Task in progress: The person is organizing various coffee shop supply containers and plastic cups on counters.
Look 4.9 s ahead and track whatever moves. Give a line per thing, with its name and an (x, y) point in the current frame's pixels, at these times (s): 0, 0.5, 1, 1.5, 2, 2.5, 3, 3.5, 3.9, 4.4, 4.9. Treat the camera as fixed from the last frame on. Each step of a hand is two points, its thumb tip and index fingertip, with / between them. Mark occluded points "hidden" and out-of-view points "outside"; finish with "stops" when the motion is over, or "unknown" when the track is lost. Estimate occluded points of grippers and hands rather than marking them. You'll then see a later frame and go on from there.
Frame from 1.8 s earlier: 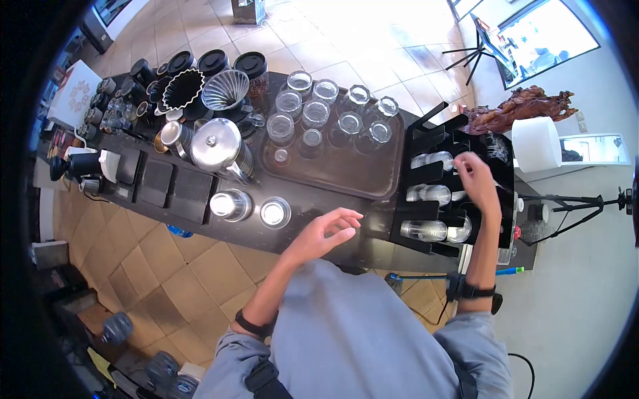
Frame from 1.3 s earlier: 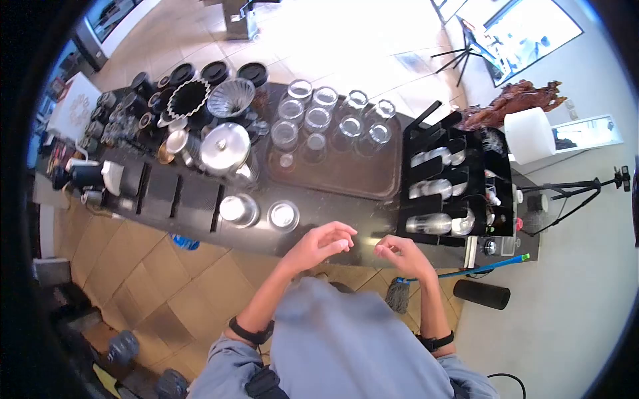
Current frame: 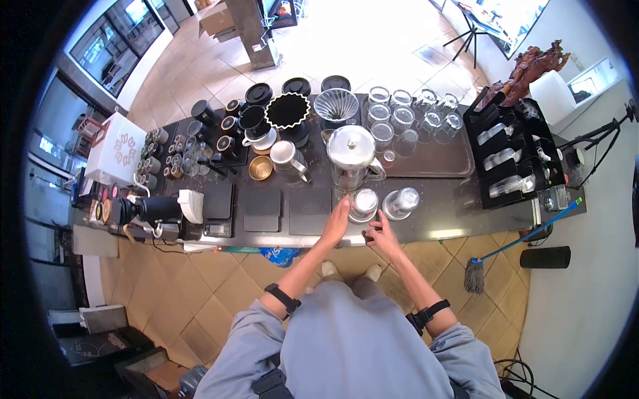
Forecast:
stack of clear plastic cups: (363, 204) (358, 207) (356, 214) (422, 247) (526, 266) (537, 205) (523, 158) (520, 151) (501, 142) (493, 148) (488, 151)
clear plastic cup: hidden hidden hidden hidden hidden hidden hidden hidden (522, 101) (489, 110) (478, 118)
left hand: (346, 202)/(347, 197) (340, 198)/(348, 196) (337, 207)/(345, 202) (397, 245)/(396, 215) (498, 262)/(495, 237) (516, 213)/(506, 187) (514, 181)/(499, 154) (509, 171)/(492, 150) (488, 157)/(472, 143) (481, 167)/(461, 153) (476, 172)/(455, 159)
right hand: (367, 231)/(381, 210) (358, 226)/(373, 209) (346, 235)/(371, 205) (398, 267)/(410, 228) (501, 285)/(516, 246) (541, 216)/(539, 188) (536, 178)/(514, 151) (534, 164)/(510, 145) (522, 106)/(510, 85) (492, 112)/(475, 104) (488, 116)/(471, 112)

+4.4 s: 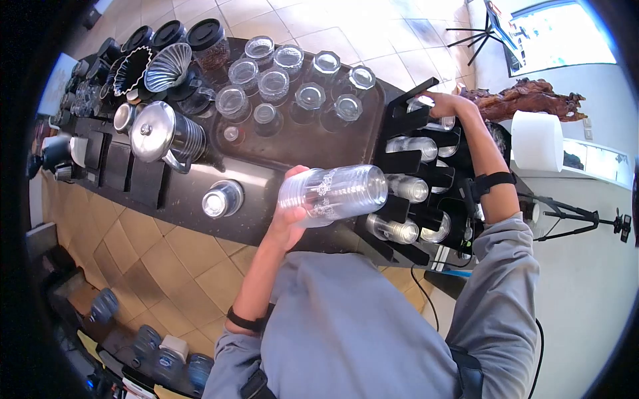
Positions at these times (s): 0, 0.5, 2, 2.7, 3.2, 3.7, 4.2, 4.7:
stack of clear plastic cups: (333, 195) (315, 200) (347, 191) (335, 198) (387, 208) (380, 213) (362, 201) (333, 187)
clear plastic cup: (429, 112) (412, 115) (413, 113) hidden hidden hidden hidden hidden
clear plastic cup: hidden hidden (482, 135) (415, 113) (415, 113) (415, 113) (415, 113) hidden
clear plastic cup: hidden hidden hidden hidden hidden hidden (400, 211) (457, 117)
left hand: (304, 212)/(308, 167) (285, 220)/(288, 174) (334, 200)/(325, 159) (322, 209)/(312, 168) (382, 219)/(378, 174) (370, 217)/(367, 176) (346, 200)/(347, 167) (310, 181)/(314, 156)
right hand: (430, 116)/(413, 96) (428, 119)/(408, 103) (475, 140)/(472, 101) (435, 113)/(431, 95) (393, 239)/(384, 184) (395, 242)/(379, 184) (410, 242)/(391, 186) (450, 126)/(442, 88)

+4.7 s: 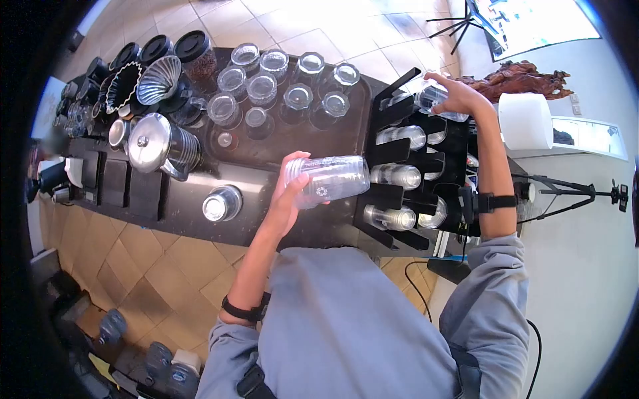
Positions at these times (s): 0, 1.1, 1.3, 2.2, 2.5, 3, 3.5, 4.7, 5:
stack of clear plastic cups: (327, 180) (385, 206) (381, 206) (321, 186) (340, 185) (397, 207) (441, 100) (406, 103) (406, 103)
clear plastic cup: (441, 103) (412, 106) (412, 106) hidden hidden hidden hidden hidden hidden
clear plastic cup: hidden hidden hidden (430, 101) (405, 102) (405, 102) (405, 102) hidden hidden
left hand: (305, 175)/(307, 152) (382, 197)/(384, 177) (378, 198)/(379, 176) (300, 172)/(308, 159) (321, 167)/(329, 150) (400, 200)/(394, 161) (344, 204)/(349, 186) (279, 260)/(286, 261) (241, 266)/(246, 268)
right hand: (436, 113)/(424, 76) (389, 230)/(386, 179) (386, 231)/(380, 177) (422, 113)/(414, 80) (426, 104)/(430, 89) (402, 236)/(392, 175) (448, 122)/(434, 79) (300, 260)/(299, 256) (304, 258)/(299, 251)

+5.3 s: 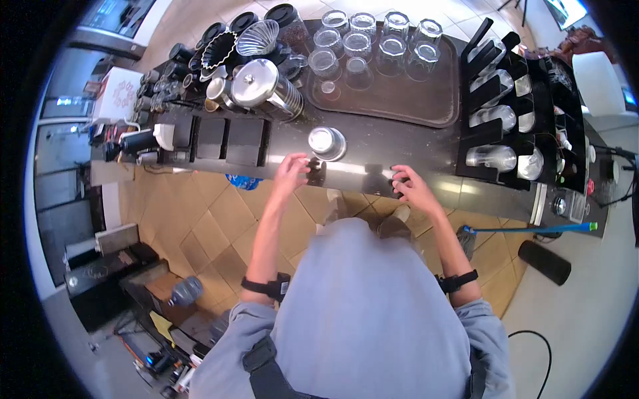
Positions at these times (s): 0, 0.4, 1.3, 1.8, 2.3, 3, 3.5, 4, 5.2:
stack of clear plastic cups: (326, 143) (327, 144) (383, 147) (506, 146) (523, 156) (465, 131) (463, 142) (488, 153) (506, 140)
clear plastic cup: hidden hidden hidden hidden hidden (531, 157) (514, 161) hidden hidden
left hand: (301, 159)/(306, 156) (314, 139)/(320, 138) (358, 146)/(364, 128) (490, 172)/(468, 112) (491, 179)/(487, 119) (441, 147)/(438, 108) (440, 159)/(439, 118) (465, 172)/(469, 128) (486, 153)/(476, 114)
right hand: (392, 185)/(392, 171) (327, 173)/(345, 135) (361, 167)/(397, 137) (476, 182)/(489, 141) (533, 175)/(545, 135) (537, 164)/(557, 142) (517, 166)/(535, 145) (502, 173)/(513, 141) (519, 151)/(516, 121)

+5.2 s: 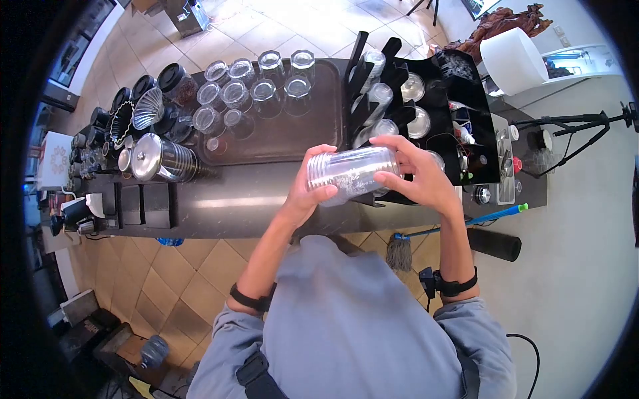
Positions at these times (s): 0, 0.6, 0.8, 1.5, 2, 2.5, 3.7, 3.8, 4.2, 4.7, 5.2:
stack of clear plastic cups: (352, 173) (338, 156) (331, 152) (329, 138) (305, 139) (323, 148) (316, 154) (316, 155) (320, 155) (342, 161) (328, 148)
clear plastic cup: hidden (405, 85) (390, 88) (379, 97) stops
clear plastic cup: hidden hidden hidden (386, 112) (389, 50) (372, 62) stops
clear plastic cup: hidden hidden hidden hidden hidden hidden (405, 176) (400, 175) (394, 178) (384, 179) (384, 179)
left hand: (337, 189)/(333, 147) (324, 169)/(318, 135) (308, 162)/(304, 130) (296, 135)/(304, 110) (271, 137)/(277, 114) (292, 144)/(301, 118) (278, 142)/(301, 128) (275, 143)/(300, 130) (265, 139)/(302, 128) (292, 143)/(319, 130) (287, 131)/(305, 124)
right hand: (379, 176)/(374, 143) (411, 85)/(419, 59) (383, 89)/(390, 64) (368, 103)/(372, 76) (376, 45)/(386, 21) (336, 126)/(329, 93) (405, 189)/(415, 150) (400, 187)/(408, 148) (391, 188)/(397, 149) (366, 173)/(375, 129) (418, 143)/(434, 110)

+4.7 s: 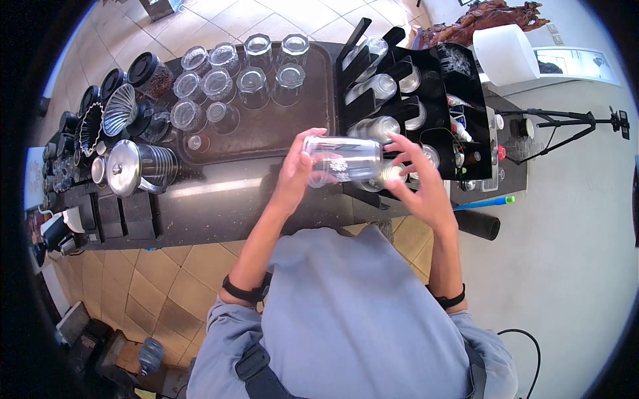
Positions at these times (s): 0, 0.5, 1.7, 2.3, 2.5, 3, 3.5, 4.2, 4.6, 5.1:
stack of clear plastic cups: (342, 160) (325, 144) (421, 80) (380, 86) stops
clear plastic cup: hidden (423, 133) (380, 130) stops
left hand: (304, 154)/(324, 130) (290, 134)/(306, 122) (303, 145)/(301, 125) (291, 150)/(294, 140) (304, 158)/(306, 146) (349, 204)/(351, 164) (361, 205)/(349, 152) (364, 203)/(359, 143) (362, 171)/(361, 137) (358, 164)/(360, 132)
right hand: (382, 184)/(392, 137) (433, 153)/(450, 119) (422, 91)/(435, 62) (395, 97)/(406, 58) (401, 116)/(415, 83) (406, 171)/(421, 145) (419, 158)/(416, 150) (408, 185)/(423, 162) (396, 194)/(401, 173) (396, 190)/(398, 172)

